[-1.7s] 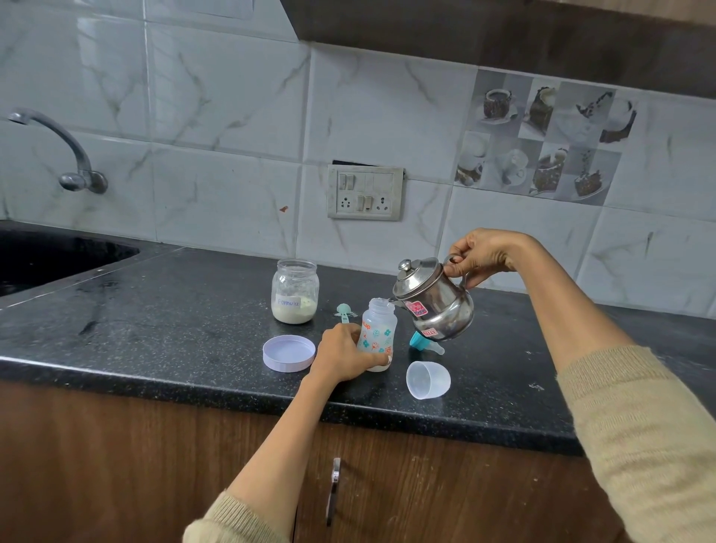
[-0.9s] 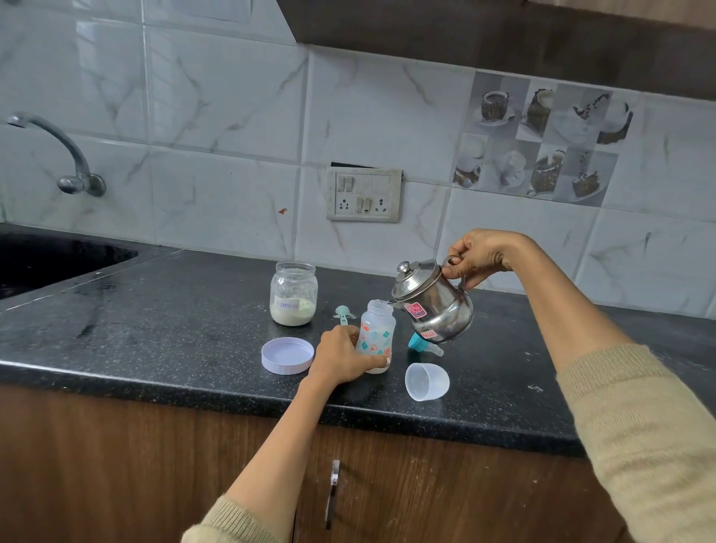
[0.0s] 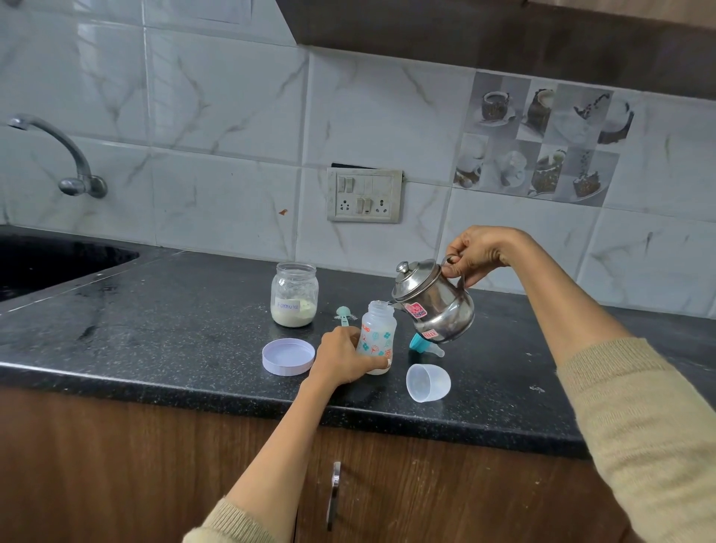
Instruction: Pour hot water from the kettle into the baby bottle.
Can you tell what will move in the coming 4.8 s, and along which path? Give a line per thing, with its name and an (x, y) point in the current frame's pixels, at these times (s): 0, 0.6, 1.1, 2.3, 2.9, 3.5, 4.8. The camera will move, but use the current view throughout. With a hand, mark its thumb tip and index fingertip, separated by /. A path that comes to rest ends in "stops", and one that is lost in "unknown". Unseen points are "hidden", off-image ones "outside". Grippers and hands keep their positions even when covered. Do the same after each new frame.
steel kettle: (434, 302) (430, 302) (429, 302) (431, 300) (430, 299) (429, 300) (415, 288)
right hand: (441, 276)/(455, 263) (440, 275)/(452, 262) (441, 275)/(453, 262) (442, 274)/(451, 262) (440, 274)/(452, 262) (441, 274)/(451, 260) (440, 281)/(452, 278)

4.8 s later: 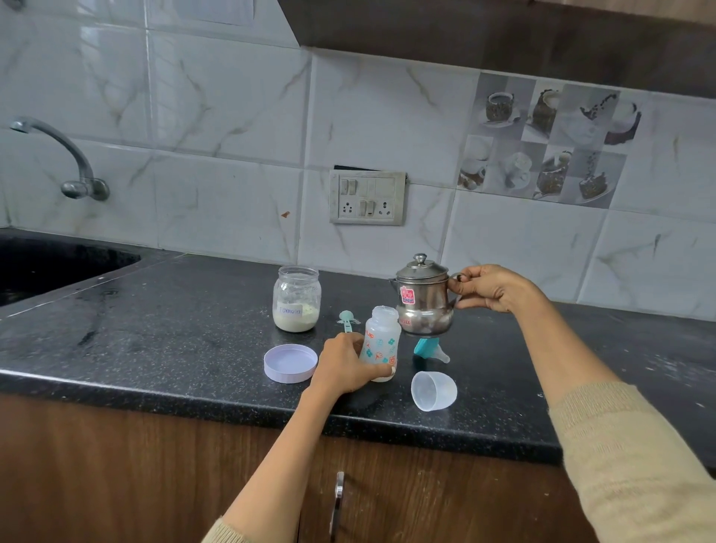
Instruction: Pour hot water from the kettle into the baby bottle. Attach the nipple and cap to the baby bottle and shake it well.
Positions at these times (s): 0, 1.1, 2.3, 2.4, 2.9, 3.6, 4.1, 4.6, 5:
steel kettle: (424, 299) (391, 269) (415, 316) stops
bottle nipple with teal ring: (430, 349) (430, 349) (429, 347) (427, 346) (403, 293) (386, 313) stops
right hand: (446, 285)/(458, 282) (409, 302)/(422, 299) (419, 349)/(424, 332) (415, 355)/(422, 332) (404, 318)/(386, 293) (360, 324)/(378, 312) (384, 326)/(372, 309) (400, 319)/(377, 311) (379, 322)/(374, 309)

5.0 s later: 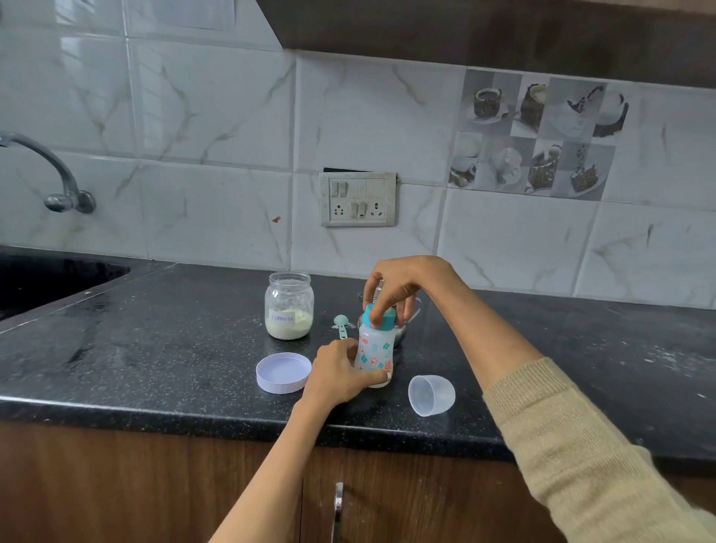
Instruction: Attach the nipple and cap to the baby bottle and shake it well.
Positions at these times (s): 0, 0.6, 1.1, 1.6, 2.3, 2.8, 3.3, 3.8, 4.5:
clear plastic bottle cap: (431, 395) (431, 395) (431, 395) (431, 395) (431, 395) (431, 395) (431, 395) (432, 343) (384, 299)
right hand: (373, 326)/(367, 313) (372, 328)/(360, 300) (395, 325)/(360, 316) (343, 311)/(395, 313) (363, 330)/(385, 314) (354, 314)/(380, 301) (423, 408)/(397, 361) (415, 366)/(399, 326) (398, 311)/(364, 296)

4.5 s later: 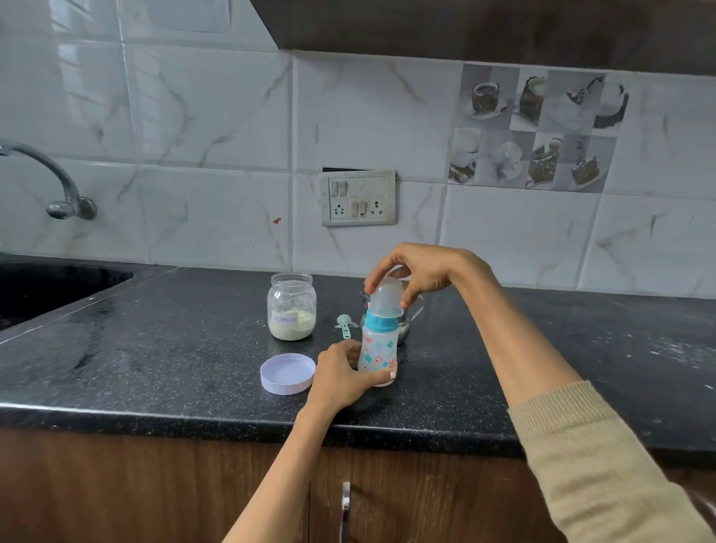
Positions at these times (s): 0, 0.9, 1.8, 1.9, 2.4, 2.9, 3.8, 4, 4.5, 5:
right hand: (401, 309)/(366, 295) (394, 318)/(363, 306) (372, 321)/(383, 303) (364, 316)/(397, 302) (371, 322)/(366, 299) (347, 300)/(393, 292) (360, 314)/(361, 296) (359, 305)/(390, 300) (374, 315)/(371, 292) (372, 372)/(391, 302)

